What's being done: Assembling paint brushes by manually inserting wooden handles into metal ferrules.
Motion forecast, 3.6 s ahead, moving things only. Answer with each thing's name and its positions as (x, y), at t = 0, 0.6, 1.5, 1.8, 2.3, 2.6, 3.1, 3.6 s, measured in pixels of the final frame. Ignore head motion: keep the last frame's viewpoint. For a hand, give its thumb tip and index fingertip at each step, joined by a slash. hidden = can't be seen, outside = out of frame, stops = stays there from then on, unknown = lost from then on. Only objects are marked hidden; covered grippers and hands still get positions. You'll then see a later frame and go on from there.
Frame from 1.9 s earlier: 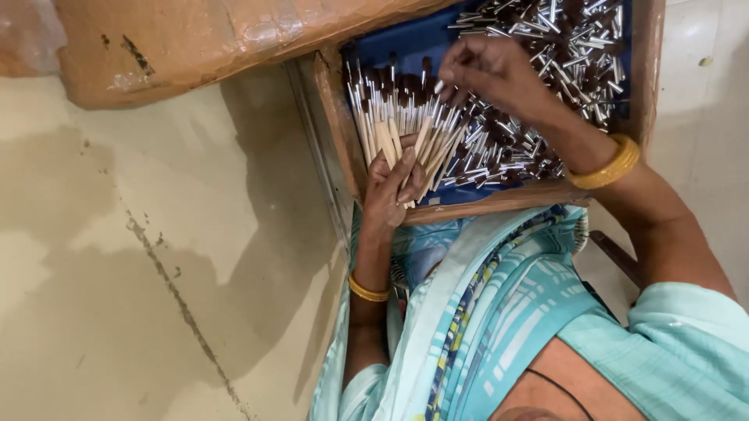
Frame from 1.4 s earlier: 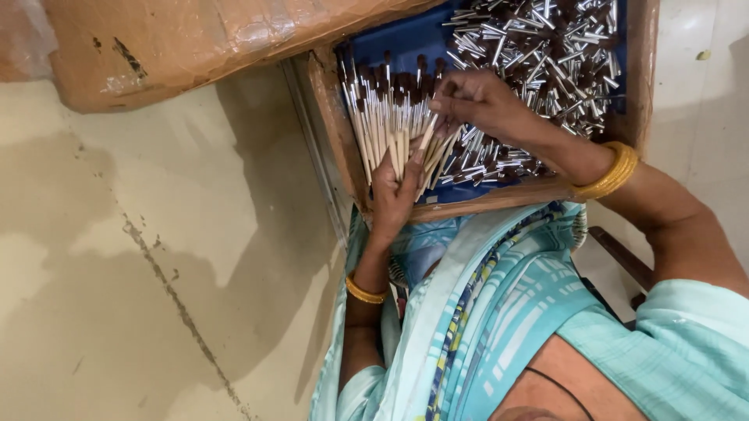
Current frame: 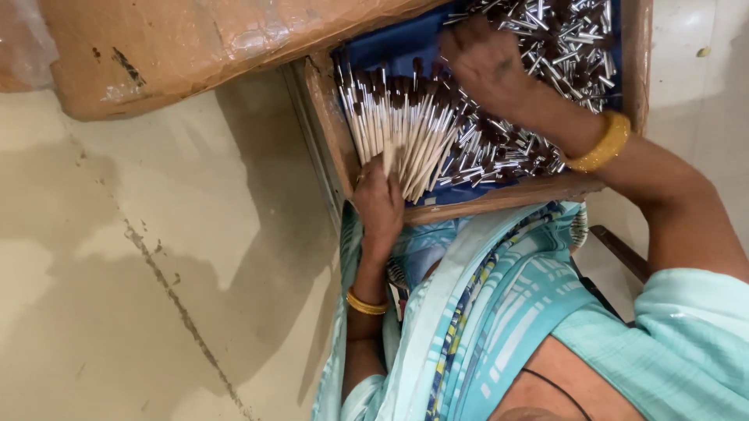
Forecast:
small bunch of wooden handles: (386, 152) (398, 144) (405, 150) (396, 149) (399, 144) (390, 142) (407, 149) (389, 146)
wooden-handled paint brush: hidden (416, 137) (436, 131) hidden hidden hidden hidden hidden
left hand: (390, 166)/(383, 152) (416, 155)/(411, 132) (426, 154)/(429, 136) (396, 164)/(403, 156) (415, 153)/(413, 130) (405, 152)/(417, 133) (424, 156)/(428, 142) (397, 167)/(390, 145)
right hand: (449, 65)/(446, 56) (447, 55)/(444, 47) (442, 106)/(442, 112) (452, 48)/(456, 41) (447, 53)/(446, 39) (433, 75)/(432, 72) (436, 109)/(435, 114) (440, 52)/(435, 33)

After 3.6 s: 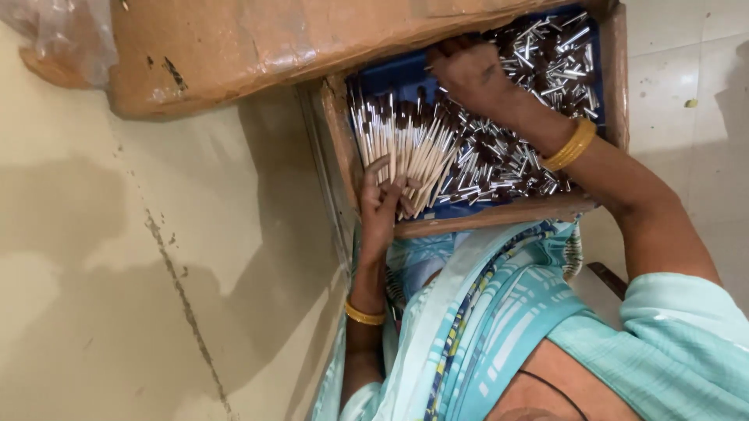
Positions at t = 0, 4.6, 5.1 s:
left hand: (399, 177)/(393, 157) (346, 135)/(312, 107) (330, 131)/(291, 103)

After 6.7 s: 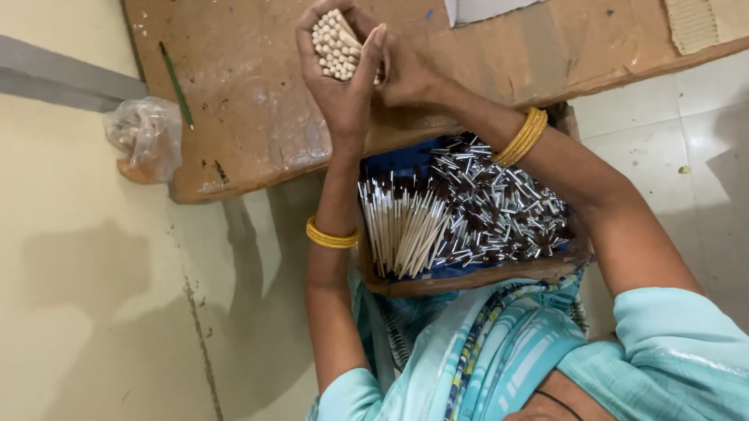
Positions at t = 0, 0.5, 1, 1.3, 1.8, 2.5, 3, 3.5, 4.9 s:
large bundle of wooden handles: (338, 46) (351, 65) (416, 202) (411, 218) (420, 225) (417, 229) (418, 230) (416, 225) (422, 232)
bundle of wooden handles: hidden hidden hidden hidden hidden hidden (463, 266) (467, 204) (469, 257)
left hand: (380, 30)/(336, 9) (398, 74)/(387, 58) (434, 215)/(434, 187) (424, 213)/(420, 198) (434, 226)/(434, 217) (432, 227)/(430, 218) (433, 229)/(431, 218) (436, 222)/(429, 208) (434, 227)/(431, 216)
right hand: (359, 86)/(340, 20) (383, 89)/(379, 74) (433, 234)/(414, 219) (450, 245)/(443, 242) (456, 235)/(443, 224) (454, 237)/(437, 236) (460, 242)/(435, 238) (455, 219)/(455, 216) (465, 239)/(442, 235)

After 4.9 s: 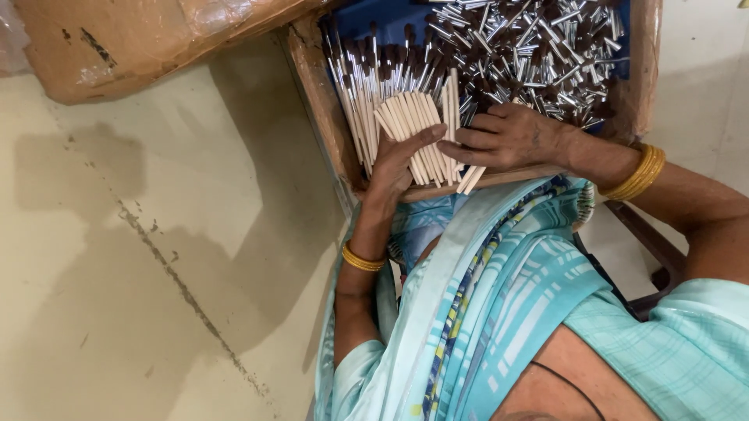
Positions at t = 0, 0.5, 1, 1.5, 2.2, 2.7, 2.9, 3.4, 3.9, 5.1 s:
large bundle of wooden handles: (417, 138) (421, 141) (417, 139) (417, 138) (431, 143) (421, 143) (421, 141) (422, 136) (425, 141) (432, 141)
bundle of wooden handles: (475, 171) (470, 113) (463, 177) (486, 154) (482, 110) (484, 160) (486, 156) (494, 123) (487, 123) (493, 96)
left hand: (433, 131)/(429, 116) (446, 137)/(436, 119) (436, 139)/(436, 123) (439, 137)/(435, 120) (451, 146)/(446, 127) (439, 144)/(443, 133) (435, 143)/(435, 128) (444, 141)/(442, 123) (444, 142)/(442, 126) (450, 142)/(448, 124)
right hand: (471, 146)/(442, 143) (454, 127)/(462, 119) (464, 164)/(452, 146) (460, 158)/(463, 127) (464, 124)/(469, 131) (475, 170)/(445, 157) (477, 178)/(448, 157) (468, 130)/(478, 108) (475, 144)/(475, 130) (468, 112)/(485, 95)

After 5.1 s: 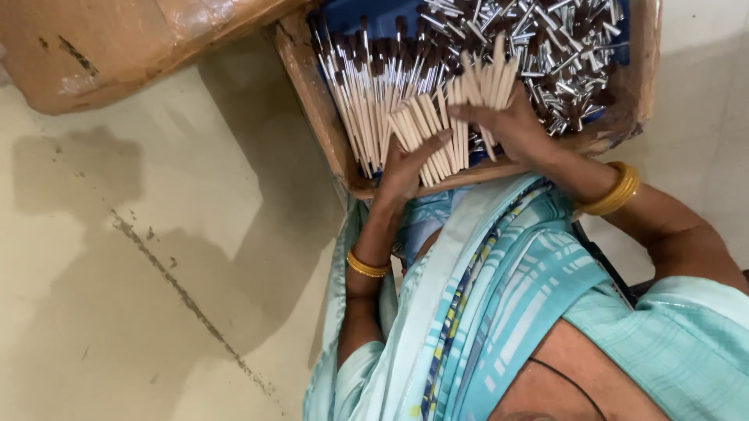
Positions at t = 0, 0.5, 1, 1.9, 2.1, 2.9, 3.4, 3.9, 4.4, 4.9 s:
large bundle of wooden handles: (426, 138) (409, 131) (415, 142) (418, 134) (417, 132) (411, 138) (424, 143) (424, 142) (428, 145) (416, 138)
bundle of wooden handles: (487, 89) (493, 65) (491, 108) (464, 171) (465, 176) (490, 104) (487, 112) (483, 142) (484, 135) (471, 173)
left hand: (444, 138)/(442, 120) (429, 124)/(429, 109) (433, 139)/(433, 122) (437, 137)/(441, 122) (435, 136)/(436, 121) (433, 138)/(433, 100) (442, 153)/(447, 145) (445, 155)/(448, 128) (440, 156)/(455, 121) (441, 161)/(445, 124)
right hand: (462, 107)/(478, 88) (476, 55)/(468, 48) (473, 117)/(472, 110) (463, 160)/(450, 147) (465, 164)/(452, 147) (458, 130)/(463, 116) (466, 134)/(472, 121) (461, 156)/(466, 120) (470, 157)/(466, 130) (476, 160)/(450, 155)

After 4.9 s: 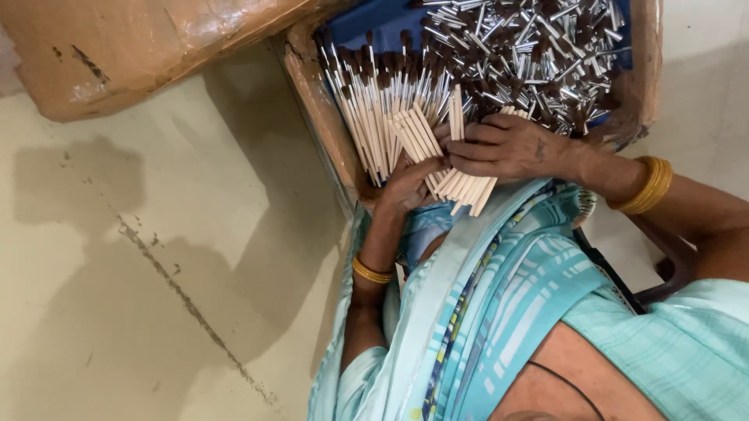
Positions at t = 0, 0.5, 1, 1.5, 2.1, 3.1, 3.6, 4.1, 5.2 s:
bundle of wooden handles: (474, 175) (497, 140) (478, 121) (472, 147) (489, 120) (491, 153) (463, 177) (506, 100) (479, 98)
left hand: (443, 163)/(448, 127) (446, 147)/(449, 103) (440, 151)/(440, 138) (438, 151)/(445, 131) (442, 156)/(450, 105) (445, 141)/(449, 99) (441, 150)/(450, 108) (444, 145)/(454, 116) (445, 127)/(453, 87)
right hand: (479, 162)/(453, 157) (473, 145)/(466, 125) (471, 154)/(466, 124) (464, 159)/(466, 125) (475, 154)/(472, 122) (484, 149)/(476, 124) (473, 178)/(450, 142) (475, 128)/(485, 90) (456, 134)/(446, 103)

